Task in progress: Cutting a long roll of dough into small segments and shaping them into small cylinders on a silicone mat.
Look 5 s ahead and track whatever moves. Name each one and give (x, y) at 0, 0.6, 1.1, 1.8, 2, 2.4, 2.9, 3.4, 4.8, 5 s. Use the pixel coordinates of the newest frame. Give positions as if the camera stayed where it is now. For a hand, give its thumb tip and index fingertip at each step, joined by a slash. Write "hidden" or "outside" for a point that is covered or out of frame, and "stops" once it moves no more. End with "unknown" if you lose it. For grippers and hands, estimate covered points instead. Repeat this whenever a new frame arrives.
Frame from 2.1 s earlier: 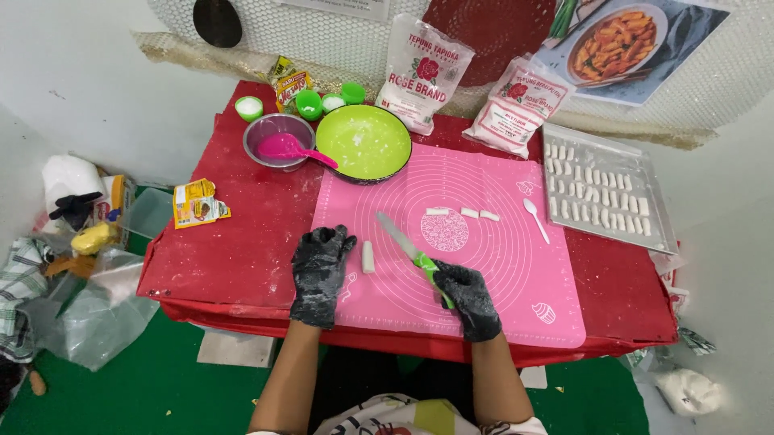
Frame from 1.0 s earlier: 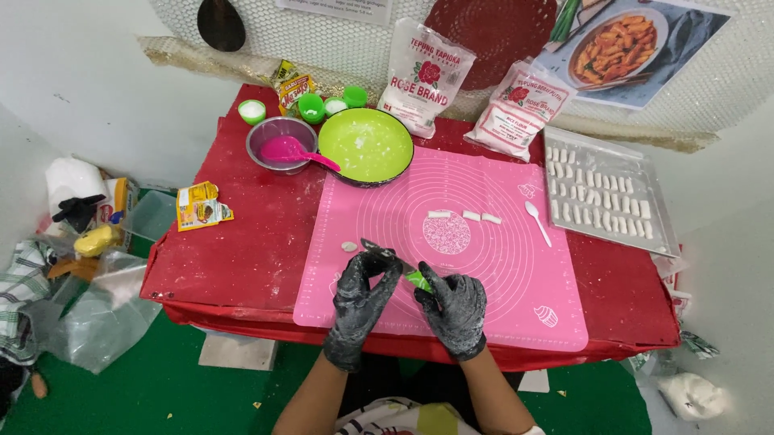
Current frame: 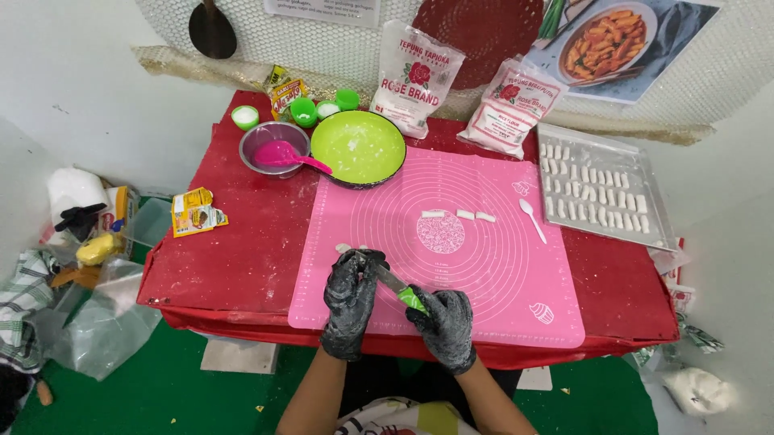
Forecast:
green-handled knife: (398, 288) (414, 280) (455, 267) (461, 267) (462, 267) (463, 267) (520, 259) (529, 256) stops
left hand: (370, 264)/(377, 257) (365, 247)/(352, 228) (347, 248)/(336, 252) (327, 246)/(343, 243) (325, 250)/(342, 244) (334, 247)/(342, 241) (345, 251)/(344, 232) (340, 250)/(349, 241) (338, 256)/(350, 244) (340, 258)/(350, 242)
right hand: (410, 304)/(414, 285) (423, 302)/(432, 286) (463, 291)/(472, 277) (468, 291)/(476, 280) (469, 291)/(476, 280) (471, 293)/(480, 282) (518, 278)/(527, 272) (528, 275)/(539, 269) (446, 235)/(421, 215) (452, 232)/(428, 216)

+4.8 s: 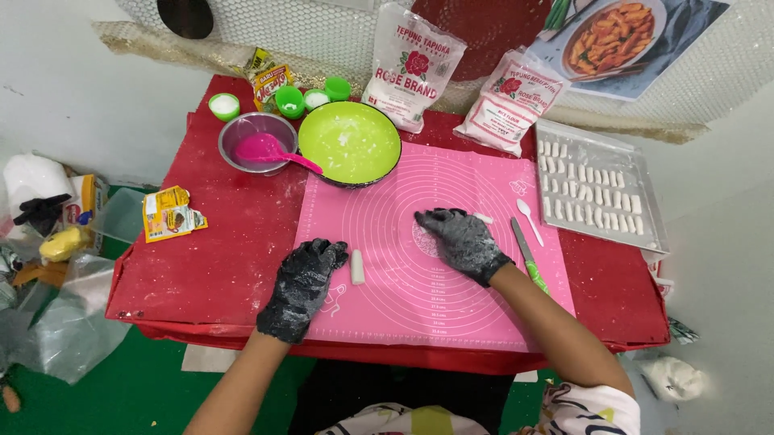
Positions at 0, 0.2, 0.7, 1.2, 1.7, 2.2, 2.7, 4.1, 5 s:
right hand: (444, 241)/(418, 219) (450, 238)/(426, 221) (439, 252)/(422, 226) (442, 257)/(423, 234) (425, 271)/(420, 239) (453, 253)/(424, 229) (456, 263)/(431, 232) (461, 271)/(434, 248) (463, 282)/(436, 257)

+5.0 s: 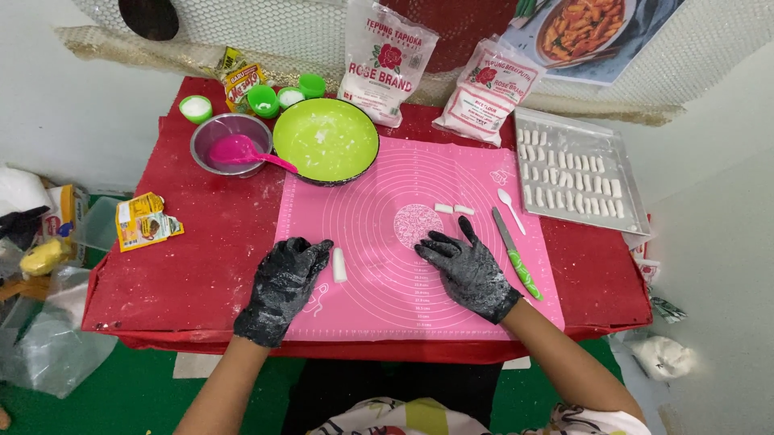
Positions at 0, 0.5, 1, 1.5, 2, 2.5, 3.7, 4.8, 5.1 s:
right hand: (445, 274)/(417, 251) (457, 267)/(431, 234) (458, 264)/(434, 227) (452, 263)/(441, 225) (475, 261)/(468, 220) (457, 269)/(434, 234) (450, 276)/(421, 242) (450, 265)/(428, 249) (435, 266)/(422, 249)

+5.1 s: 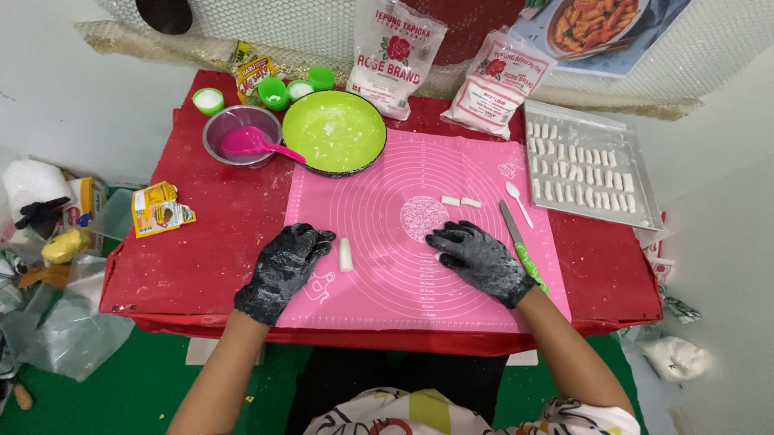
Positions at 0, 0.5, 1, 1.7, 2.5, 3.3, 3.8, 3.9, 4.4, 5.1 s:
small white dough segment: (440, 255) (440, 251) (510, 200) (587, 144) hidden hidden (562, 133) stops
left hand: (327, 246)/(323, 241) (327, 247)/(324, 242) (331, 246)/(325, 239) (328, 247)/(324, 228) (321, 250)/(328, 235) (323, 249)/(329, 235) (324, 248)/(329, 234) (325, 250)/(329, 235) (325, 248)/(332, 233) (325, 245)/(336, 228)
right hand: (441, 258)/(428, 241) (442, 243)/(430, 231) (439, 239)/(434, 230) (594, 127)/(591, 137) (572, 130)/(580, 142) (560, 127)/(568, 134) (570, 129)/(574, 136) (579, 125)/(579, 134) (576, 122)/(580, 132) (580, 114)/(576, 128)

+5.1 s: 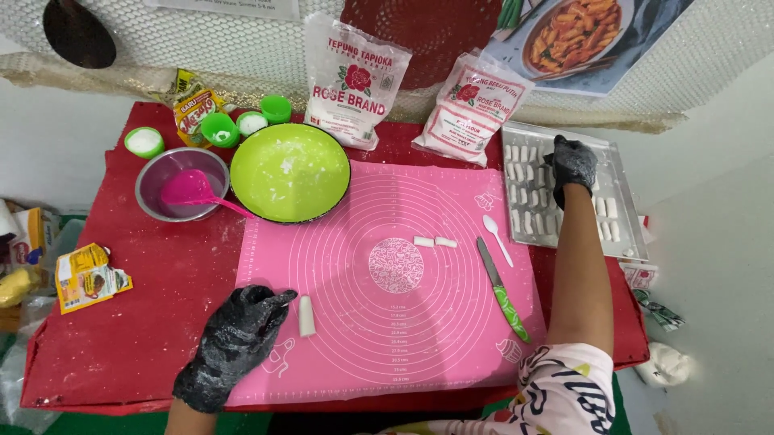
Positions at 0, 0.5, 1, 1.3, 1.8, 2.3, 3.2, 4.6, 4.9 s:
small white dough segment: (423, 242) (423, 242) (423, 242) (423, 242) (423, 242) (423, 242) hidden (424, 260) (425, 259)
left hand: (278, 312)/(290, 293) (283, 310)/(286, 302) (272, 313)/(288, 306) (268, 315)/(285, 302) (261, 306)/(266, 292) (280, 310)/(291, 288) (287, 309)/(292, 296) stops
right hand: (559, 136)/(556, 150) (580, 143)/(575, 145) (517, 234)/(517, 210) (495, 280)/(496, 256) (420, 331)/(415, 308) (465, 290)/(444, 256) (415, 249)/(415, 240) (442, 275)/(416, 254) (441, 283)/(414, 253)

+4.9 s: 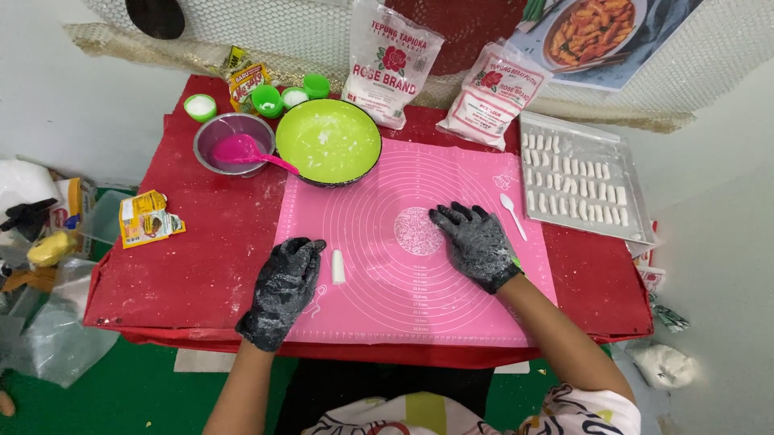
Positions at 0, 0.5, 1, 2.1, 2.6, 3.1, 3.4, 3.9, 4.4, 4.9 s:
small white dough segment: (444, 226) (445, 227) (443, 226) hidden hidden hidden hidden (454, 263) (451, 264) (449, 247)
right hand: (458, 246)/(435, 217) (466, 240)/(445, 215) (462, 240)/(439, 208) (420, 241)/(427, 202) (435, 283)/(435, 239) (432, 285)/(438, 242) (425, 250)/(427, 212) (465, 296)/(461, 251) (444, 283)/(439, 241) (455, 246)/(450, 218)

